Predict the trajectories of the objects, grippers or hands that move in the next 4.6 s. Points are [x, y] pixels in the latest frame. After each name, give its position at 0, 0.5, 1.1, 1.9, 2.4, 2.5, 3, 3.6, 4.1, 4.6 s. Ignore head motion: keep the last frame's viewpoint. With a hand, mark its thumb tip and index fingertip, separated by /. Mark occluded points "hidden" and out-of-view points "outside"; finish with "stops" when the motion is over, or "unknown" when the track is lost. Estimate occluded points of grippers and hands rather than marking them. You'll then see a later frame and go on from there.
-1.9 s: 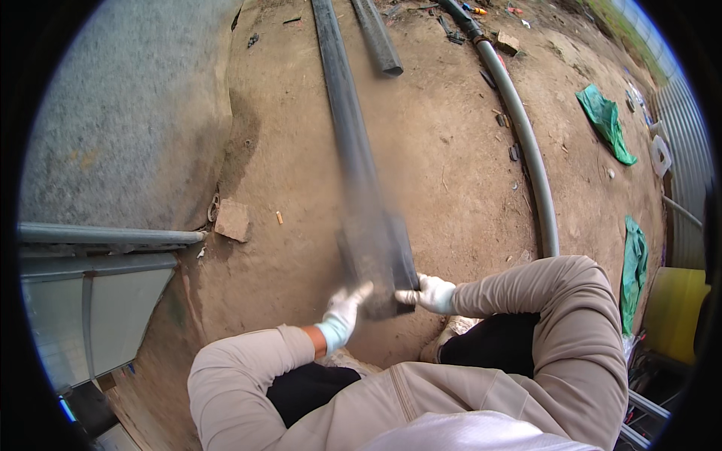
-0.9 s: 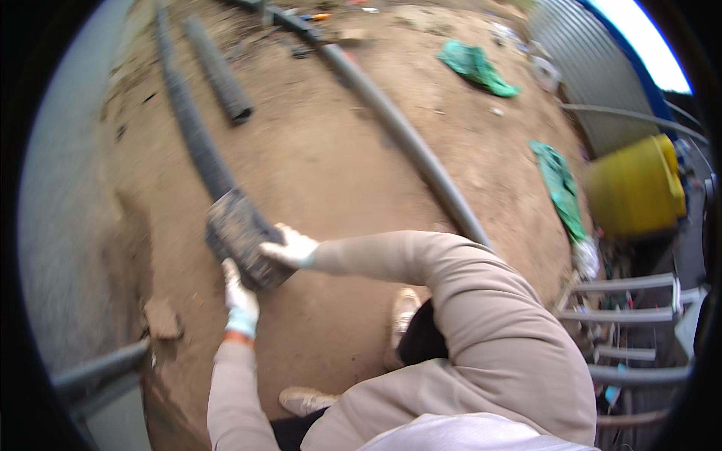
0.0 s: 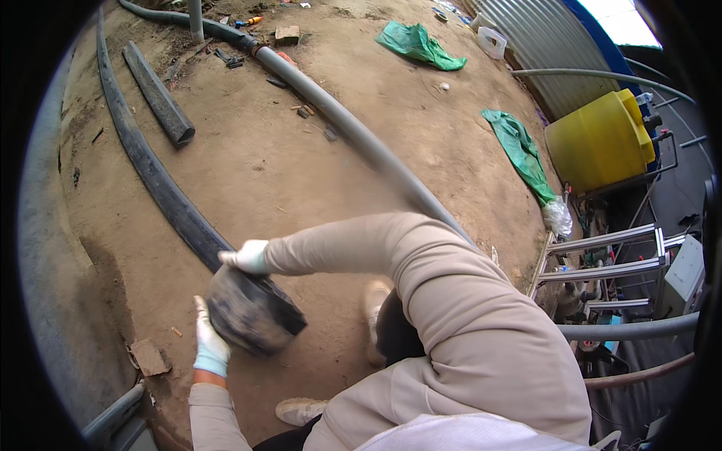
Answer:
black lay-flat hose roll: [253, 309] [198, 260] [293, 334] [205, 261] [275, 312] [285, 328] [214, 280] [202, 277] [291, 334] [229, 287]
left hand: [196, 299]/[226, 292] [201, 278]/[195, 274] [280, 338]/[284, 344] [200, 276]/[199, 276] [266, 334]/[271, 332] [270, 342]/[285, 336] [181, 305]/[198, 290] [206, 294]/[210, 293] [258, 324]/[279, 321] [191, 298]/[205, 276]
right hand: [222, 261]/[242, 264] [216, 279]/[207, 247] [299, 338]/[322, 328] [219, 273]/[224, 249] [294, 341]/[301, 326] [298, 343]/[317, 330] [224, 227]/[231, 240] [220, 278]/[233, 256] [274, 300]/[290, 313] [233, 240]/[233, 256]

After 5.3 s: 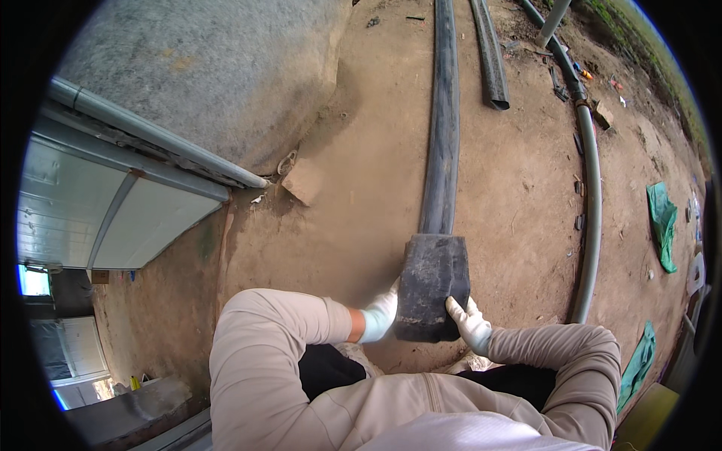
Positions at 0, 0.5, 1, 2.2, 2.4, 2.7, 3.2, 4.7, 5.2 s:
black lay-flat hose roll: [433, 286] [430, 234] [434, 195] [443, 177] [441, 200] [428, 294] [420, 218] [445, 178] [430, 282]
left hand: [406, 271]/[424, 276] [404, 194]/[424, 204] [410, 190]/[417, 199] [409, 183]/[407, 187] [410, 208]/[398, 212] [399, 281]/[406, 293] [382, 188]/[408, 199] [405, 169]/[420, 180] [396, 277]/[410, 280]
right hand: [447, 296]/[453, 289] [481, 187]/[457, 199] [453, 209]/[466, 209] [463, 195]/[470, 195] [456, 224]/[464, 218] [444, 296]/[449, 307] [475, 201]/[455, 209] [470, 205]/[459, 188] [437, 311]/[440, 315]

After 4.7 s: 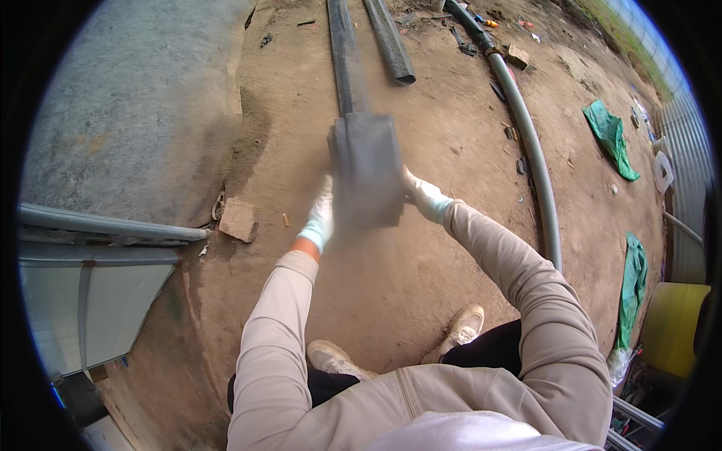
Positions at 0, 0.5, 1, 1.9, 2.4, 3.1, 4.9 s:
black lay-flat hose roll: [367, 171] [385, 276] [350, 207] [383, 307] [354, 176] [386, 289] [360, 189]
left hand: [324, 176]/[344, 181] [350, 283]/[366, 281] [315, 199]/[336, 191] [352, 287]/[377, 289] [304, 177]/[326, 184] [343, 283]/[355, 282] [309, 173]/[337, 180]
right hand: [401, 188]/[383, 176] [400, 303]/[407, 304] [399, 182]/[369, 195] [408, 282]/[410, 302] [392, 177]/[381, 178] [406, 279]/[412, 294] [416, 167]/[389, 190]

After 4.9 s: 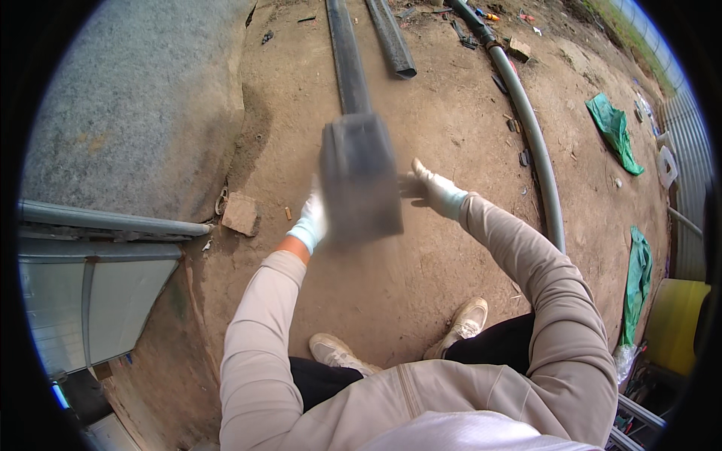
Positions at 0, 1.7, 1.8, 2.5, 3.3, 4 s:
black lay-flat hose roll: [361, 180] [364, 199] [367, 210] [352, 184] [384, 285] [358, 175]
left hand: [310, 166]/[338, 173] [330, 217]/[348, 214] [332, 231]/[350, 228] [303, 173]/[329, 173] [356, 274]/[372, 274] [347, 199]/[350, 182]
right hand: [417, 158]/[390, 182] [396, 219]/[400, 219] [399, 232]/[403, 235] [402, 179]/[394, 182] [414, 265]/[416, 280] [396, 187]/[384, 182]

